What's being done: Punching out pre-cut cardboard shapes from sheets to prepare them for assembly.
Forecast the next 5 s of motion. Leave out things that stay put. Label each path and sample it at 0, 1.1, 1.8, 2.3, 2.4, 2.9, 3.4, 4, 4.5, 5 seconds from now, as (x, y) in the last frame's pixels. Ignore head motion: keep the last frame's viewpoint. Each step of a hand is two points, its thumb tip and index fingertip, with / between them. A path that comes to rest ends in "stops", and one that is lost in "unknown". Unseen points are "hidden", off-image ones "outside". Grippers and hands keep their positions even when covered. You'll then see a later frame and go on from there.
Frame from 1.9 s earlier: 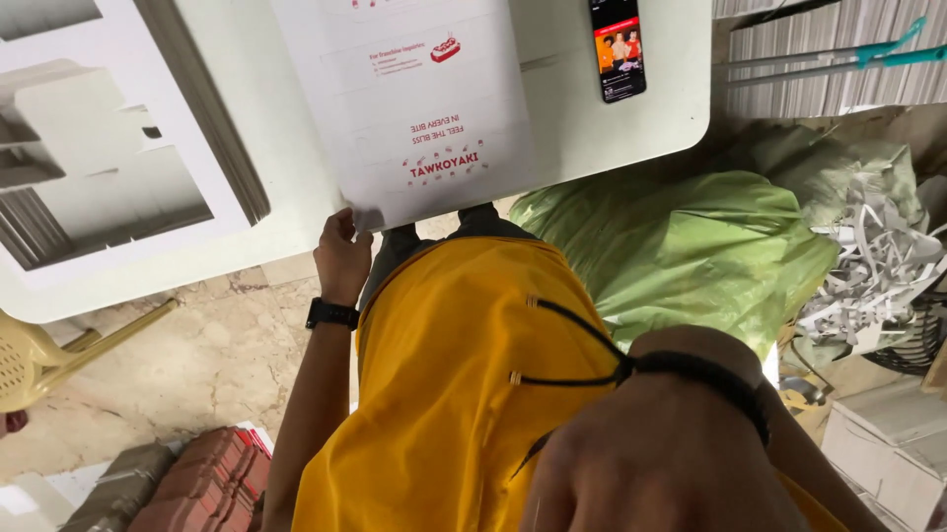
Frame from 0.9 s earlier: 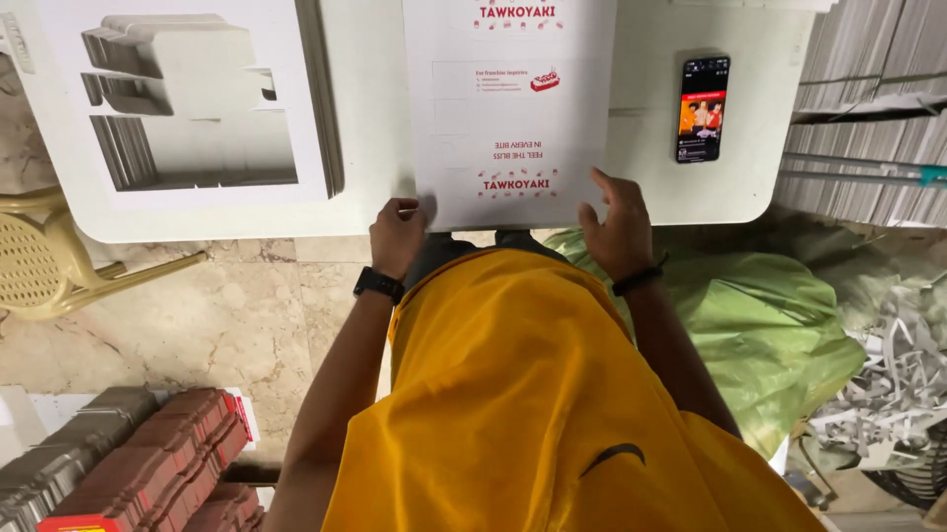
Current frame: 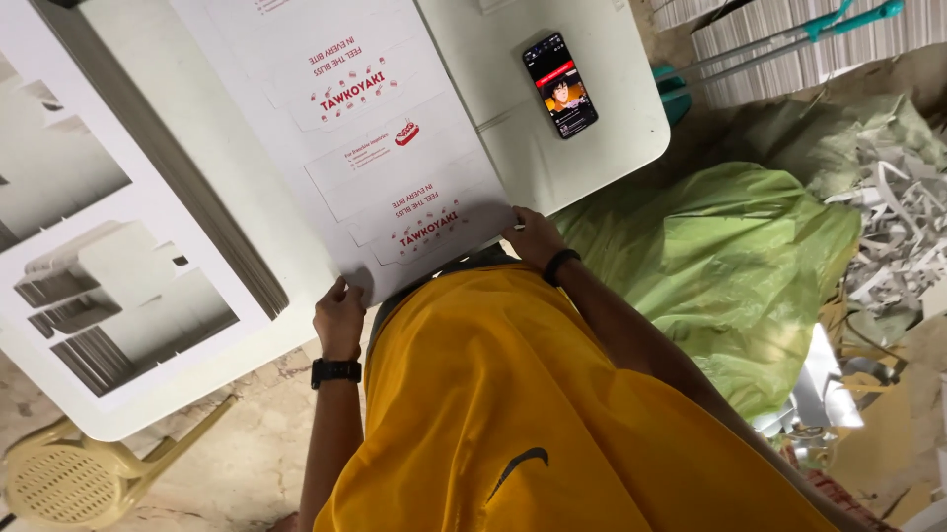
stack of white TAWKOYAKI printed cardboard sheets: (363, 118) (338, 112) (282, 2) (324, 34) (339, 52) (340, 71) (320, 68) (339, 112) (355, 141) (365, 145)
left hand: (357, 291)/(340, 281) (284, 253)/(324, 259) (250, 86)/(260, 97) (301, 170)/(303, 173) (310, 170)/(309, 163) (320, 185)/(305, 167) (303, 257)/(264, 223) (334, 264)/(321, 233) (400, 311)/(332, 273) (393, 312)/(349, 284)
right hand: (498, 231)/(510, 209) (473, 137)/(475, 133) outside (434, 11)/(449, 32) (469, 53)/(478, 71) (460, 80)/(461, 98) (490, 123)/(485, 115) (507, 177)/(494, 157) (487, 258)/(504, 185) (495, 254)/(513, 189)

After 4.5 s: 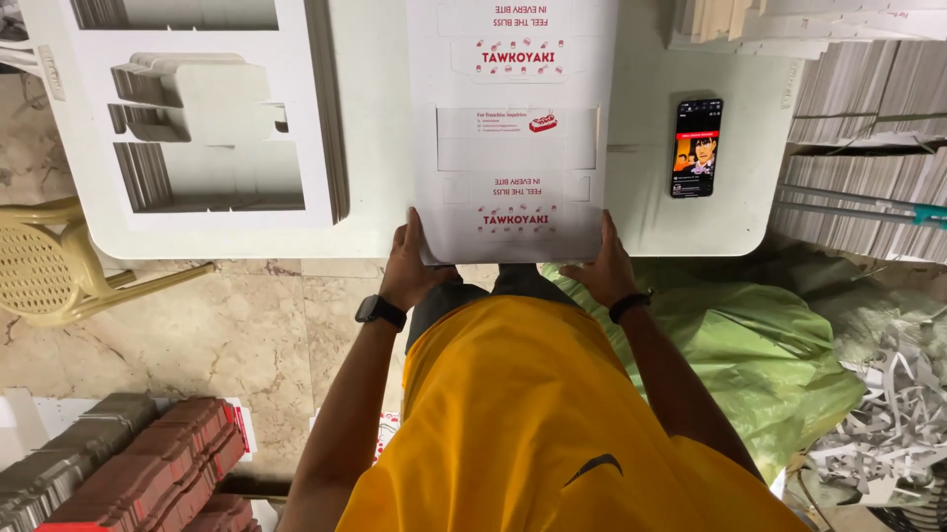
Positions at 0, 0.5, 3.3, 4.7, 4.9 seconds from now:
stack of white TAWKOYAKI printed cardboard sheets: (513, 103) (513, 110) (511, 104) (515, 106) (511, 124)
left hand: (455, 276)/(411, 209) (441, 271)/(415, 226) (501, 238)/(490, 251) (495, 232)/(479, 256) (496, 236)/(478, 259)
right hand: (557, 268)/(605, 211) (560, 267)/(608, 218) (538, 5)/outside (500, 236)/(531, 235) (498, 243)/(523, 233)

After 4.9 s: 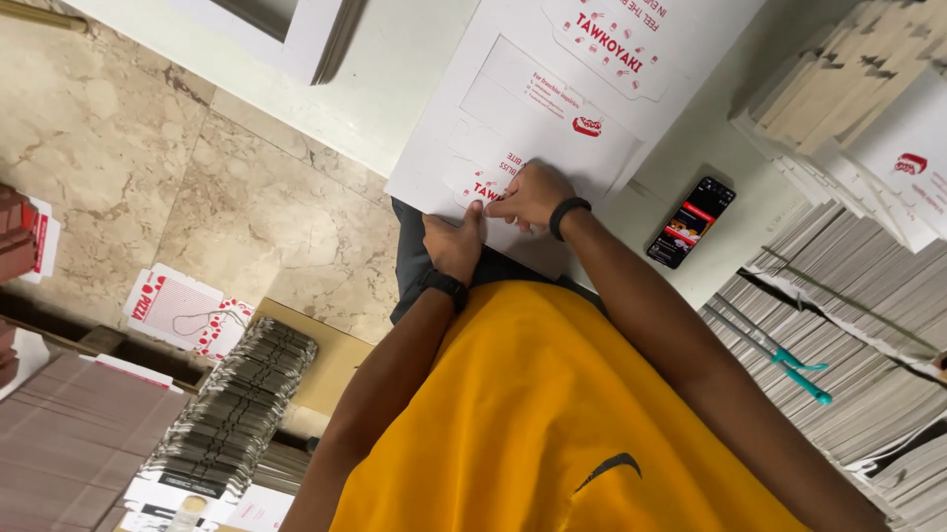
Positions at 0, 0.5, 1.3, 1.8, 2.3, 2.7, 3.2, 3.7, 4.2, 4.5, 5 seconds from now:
left hand: (477, 203)/(444, 214) (488, 208)/(445, 209) (447, 174)/(424, 176) (483, 88)/(442, 87) (483, 115)/(449, 113) (436, 128)/(421, 112) (432, 127)/(412, 117) (440, 134)/(425, 124) (461, 138)/(434, 136) (471, 130)/(433, 125) (440, 161)/(434, 107)
right hand: (484, 217)/(513, 220) (498, 208)/(507, 218) (471, 177)/(485, 191) (490, 144)/(485, 170) (459, 128)/(467, 155) (459, 136)/(461, 174) (469, 134)/(470, 161) (477, 133)/(478, 157) (491, 147)/(483, 164) (474, 132)/(477, 160) (470, 151)/(473, 179)

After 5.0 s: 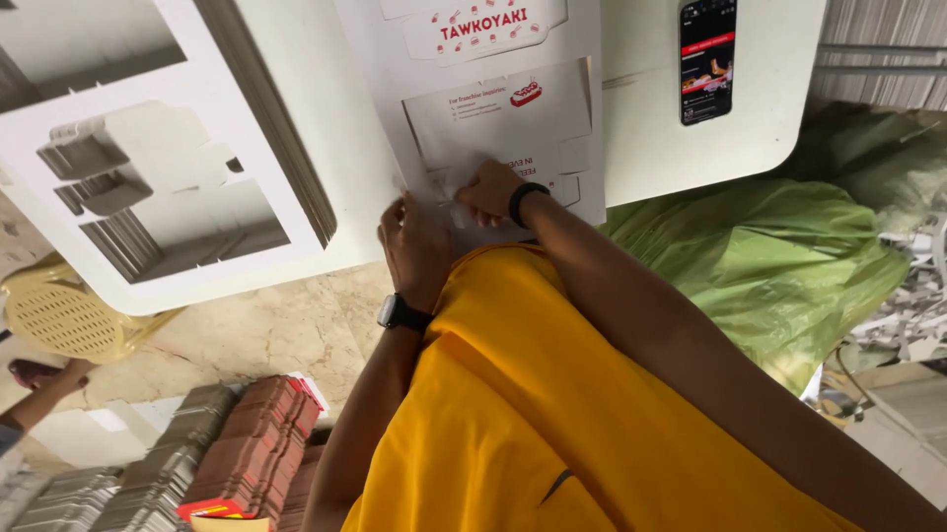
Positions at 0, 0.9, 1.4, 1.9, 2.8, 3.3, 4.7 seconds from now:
left hand: (439, 227)/(405, 195) (441, 216)/(411, 203) (457, 216)/(413, 208) (463, 213)/(420, 213) (458, 211)/(418, 215) (452, 201)/(417, 211) (436, 166)/(416, 180)
right hand: (453, 202)/(472, 219) (466, 217)/(478, 225) (458, 219)/(478, 228) (473, 214)/(480, 227) (456, 218)/(478, 228) (460, 216)/(475, 226) (446, 180)/(469, 198)

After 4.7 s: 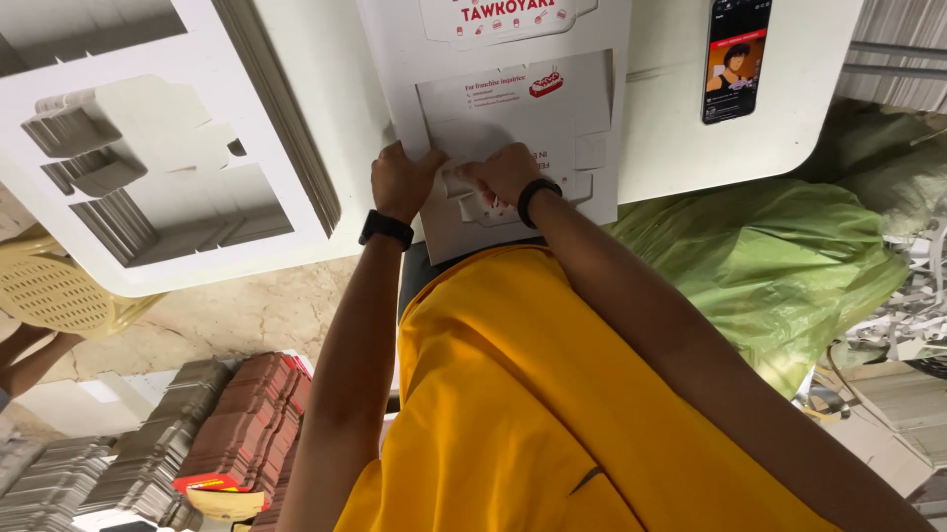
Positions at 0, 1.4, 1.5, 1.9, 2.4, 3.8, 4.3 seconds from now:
stack of white TAWKOYAKI printed cardboard sheets: (503, 96) (495, 90) (499, 90) (493, 91) (496, 76) (499, 93) (503, 86)
left hand: (445, 158)/(423, 171) (437, 198)/(396, 167) (442, 200)/(400, 165) (445, 183)/(412, 178) (460, 193)/(427, 177) (468, 190)/(426, 175) (450, 183)/(408, 175)
right hand: (455, 174)/(478, 194) (452, 187)/(473, 202) (450, 187)/(472, 204) (457, 203)/(476, 209) (469, 186)/(465, 197) (472, 184)/(471, 172) (452, 185)/(463, 195)

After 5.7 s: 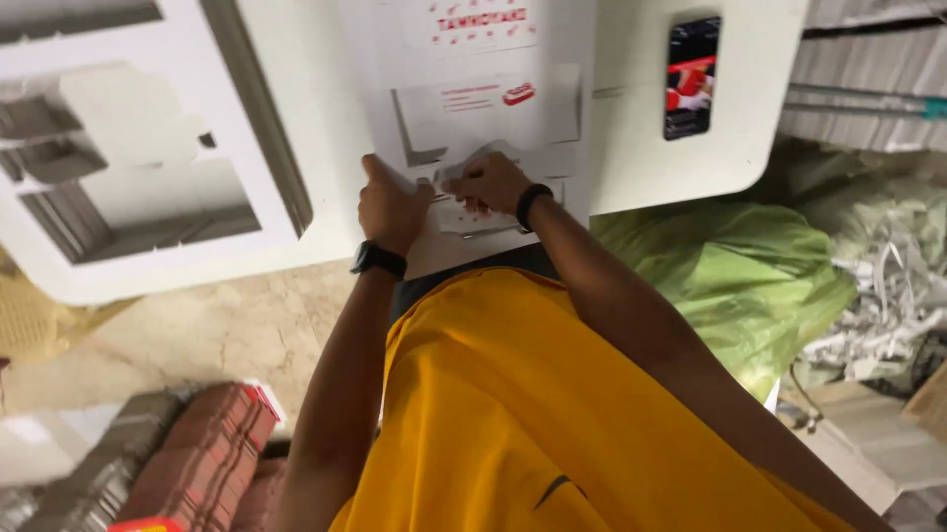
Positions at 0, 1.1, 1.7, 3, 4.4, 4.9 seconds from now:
stack of white TAWKOYAKI printed cardboard sheets: (476, 103) (471, 52) (468, 53) (466, 71) (463, 70) (460, 78)
left hand: (425, 185)/(388, 167) (562, 113)/(483, 26) (567, 145)/(503, 46) (555, 160)/(516, 72) (525, 185)/(518, 136) (516, 240)/(519, 201)
right hand: (453, 180)/(463, 190) (555, 157)/(565, 174) (571, 166)/(576, 155) (556, 139)/(573, 171) (561, 128)/(551, 142) (553, 220)/(547, 224)

